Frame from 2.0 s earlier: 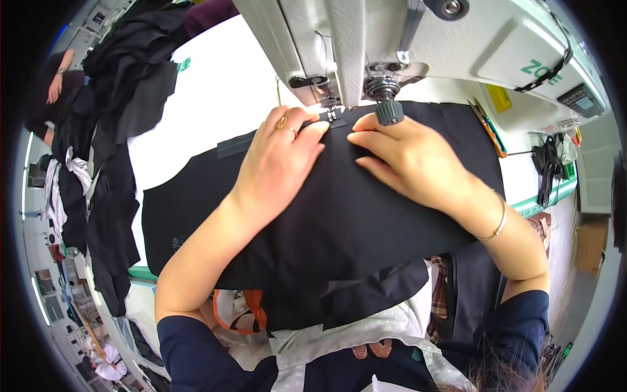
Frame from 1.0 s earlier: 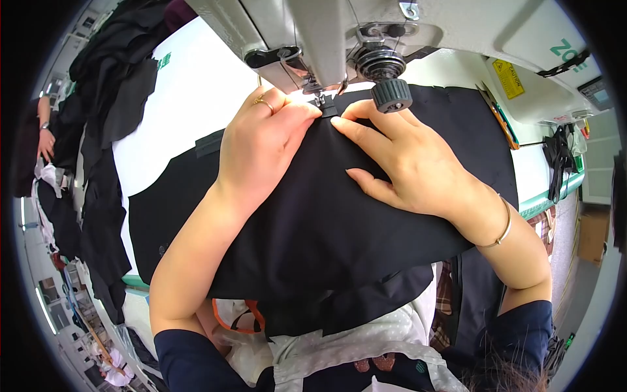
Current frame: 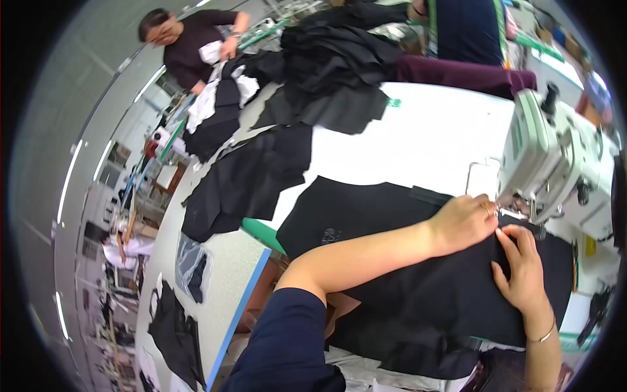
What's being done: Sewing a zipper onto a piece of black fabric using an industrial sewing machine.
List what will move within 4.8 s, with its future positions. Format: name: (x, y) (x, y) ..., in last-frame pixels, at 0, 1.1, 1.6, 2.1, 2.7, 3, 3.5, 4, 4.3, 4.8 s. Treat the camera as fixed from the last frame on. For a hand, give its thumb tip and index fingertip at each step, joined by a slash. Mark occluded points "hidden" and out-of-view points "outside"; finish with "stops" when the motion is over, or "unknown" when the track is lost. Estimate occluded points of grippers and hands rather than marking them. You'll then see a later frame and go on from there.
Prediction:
right hand: (496, 266)/(500, 232) (499, 262)/(502, 250) (496, 265)/(499, 254) (496, 265)/(498, 254) (498, 263)/(498, 251) (500, 265)/(500, 254) stops

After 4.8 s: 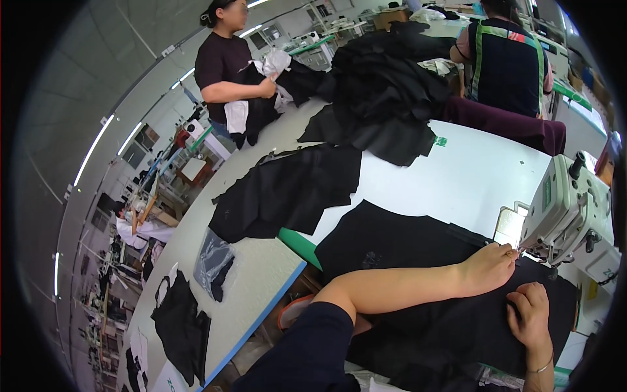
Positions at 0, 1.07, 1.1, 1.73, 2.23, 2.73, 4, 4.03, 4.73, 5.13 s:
black fabric panel: (462, 304) (480, 301) stops
left hand: (502, 273)/(506, 264) (499, 262)/(503, 258) (498, 261)/(503, 257) (499, 252)/(503, 248) (503, 251)/(504, 249) (497, 256)/(503, 257) (492, 274)/(508, 258) (492, 273)/(508, 258) (497, 269)/(508, 253) (493, 267)/(508, 254)
right hand: (509, 309)/(513, 299) outside outside (500, 299)/(512, 277) (507, 299)/(516, 279) (507, 296)/(519, 270) (508, 293)/(516, 267) (508, 293)/(516, 267) (511, 289)/(517, 257) (513, 287)/(521, 269)

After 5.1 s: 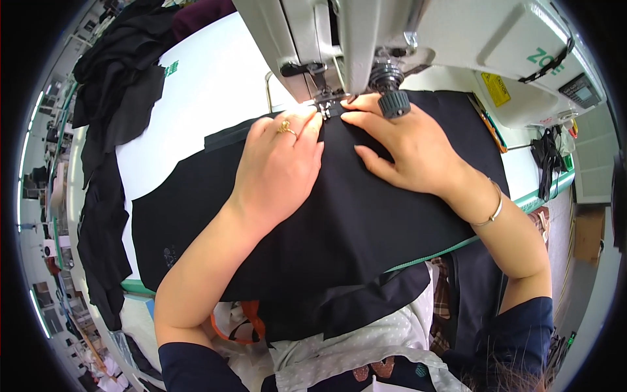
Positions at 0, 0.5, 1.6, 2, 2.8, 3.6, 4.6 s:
black fabric panel: (323, 201) (324, 193) (327, 189) (266, 158) (275, 162) (267, 156) (266, 160)
black zipper: (265, 124) (293, 111) (285, 111) (306, 92) (307, 89) hidden hidden
orange and teal thread snips: (489, 123) (489, 123) (489, 123) (489, 123) (489, 123) (425, 132) (400, 89)
left hand: (312, 146)/(320, 117) (295, 115)/(296, 108) (287, 170)/(258, 117) (243, 90)/(262, 68) (301, 161)/(297, 116) (334, 171)/(324, 128) (325, 184)/(330, 139)
right hand: (361, 150)/(355, 123) (385, 139)/(373, 104) (390, 163)/(375, 110) (346, 246)/(338, 184) (468, 132)/(470, 104) (434, 120)/(421, 102) (389, 99)/(389, 68)

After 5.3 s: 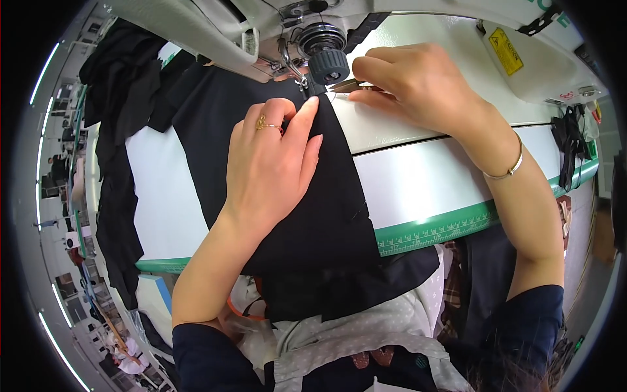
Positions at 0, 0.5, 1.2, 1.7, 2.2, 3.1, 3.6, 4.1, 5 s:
black fabric panel: (265, 142) (269, 140) (267, 143) (267, 143) (267, 139) (260, 135) (254, 135) (253, 131) (263, 165)
black zipper: (313, 86) (313, 85) (305, 86) (307, 88) (312, 80) (295, 88) (278, 90) (308, 125) (319, 143)
orange and teal thread snips: (355, 86) (330, 91) hidden hidden (368, 79) (421, 69) stops
left hand: (310, 137)/(313, 102) (302, 131)/(305, 98) (298, 130)/(301, 101) (302, 130)/(303, 102) (260, 87)/(258, 79) (258, 72)/(258, 61) (235, 84)/(244, 74) (307, 173)/(307, 168) (321, 201)/(320, 199)
right hand: (362, 97)/(366, 79) (348, 93)/(353, 85) (331, 93)/(332, 83) (337, 92)/(335, 85) (365, 90)/(376, 70) (345, 194)/(311, 157) (338, 196)/(304, 162) (355, 153)/(362, 127) (371, 225)/(394, 207)

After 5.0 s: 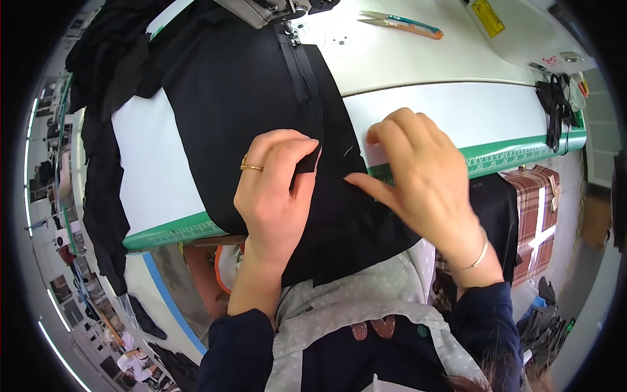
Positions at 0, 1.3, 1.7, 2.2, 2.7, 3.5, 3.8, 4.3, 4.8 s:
black fabric panel: (250, 113) (249, 107) (246, 101) (247, 90) (251, 90) (247, 84) (245, 81) (236, 75) (228, 70)
black zipper: (307, 88) (314, 99) (310, 95) (307, 88) (314, 94) (310, 82) (306, 74) (308, 69) (313, 68)
left hand: (309, 149)/(309, 143) (331, 174)/(331, 168) (330, 174)/(327, 171) (307, 166)/(300, 101) (302, 160)/(310, 92) (289, 126)/(307, 75) (281, 105)/(298, 61) (289, 95)/(278, 68) (299, 84)/(290, 66)
right hand: (362, 173)/(384, 151) (355, 165)/(340, 139) (374, 168)/(338, 151) (356, 166)/(350, 156) (348, 167)/(339, 158) (348, 145)/(336, 137) (344, 128)/(330, 123) (344, 125)/(331, 118) (337, 117)/(329, 112)

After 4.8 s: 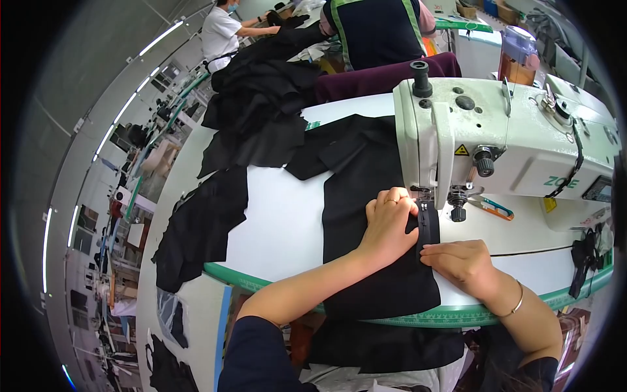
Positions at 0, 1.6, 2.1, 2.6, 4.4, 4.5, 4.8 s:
black fabric panel: (372, 201) (384, 220) (384, 216) (387, 210) stops
black zipper: (427, 223) (420, 226) (423, 221) (422, 212) stops
left hand: (412, 228)/(411, 214) (397, 260)/(412, 218) (398, 249)/(419, 225) (407, 268)/(423, 239) (400, 230)/(395, 229) stops
right hand: (431, 264)/(429, 260) (429, 271)/(427, 265) (432, 265)/(429, 259) (436, 258)/(432, 250) (428, 231)/(433, 227) (427, 230)/(433, 226) (443, 225)/(450, 228)

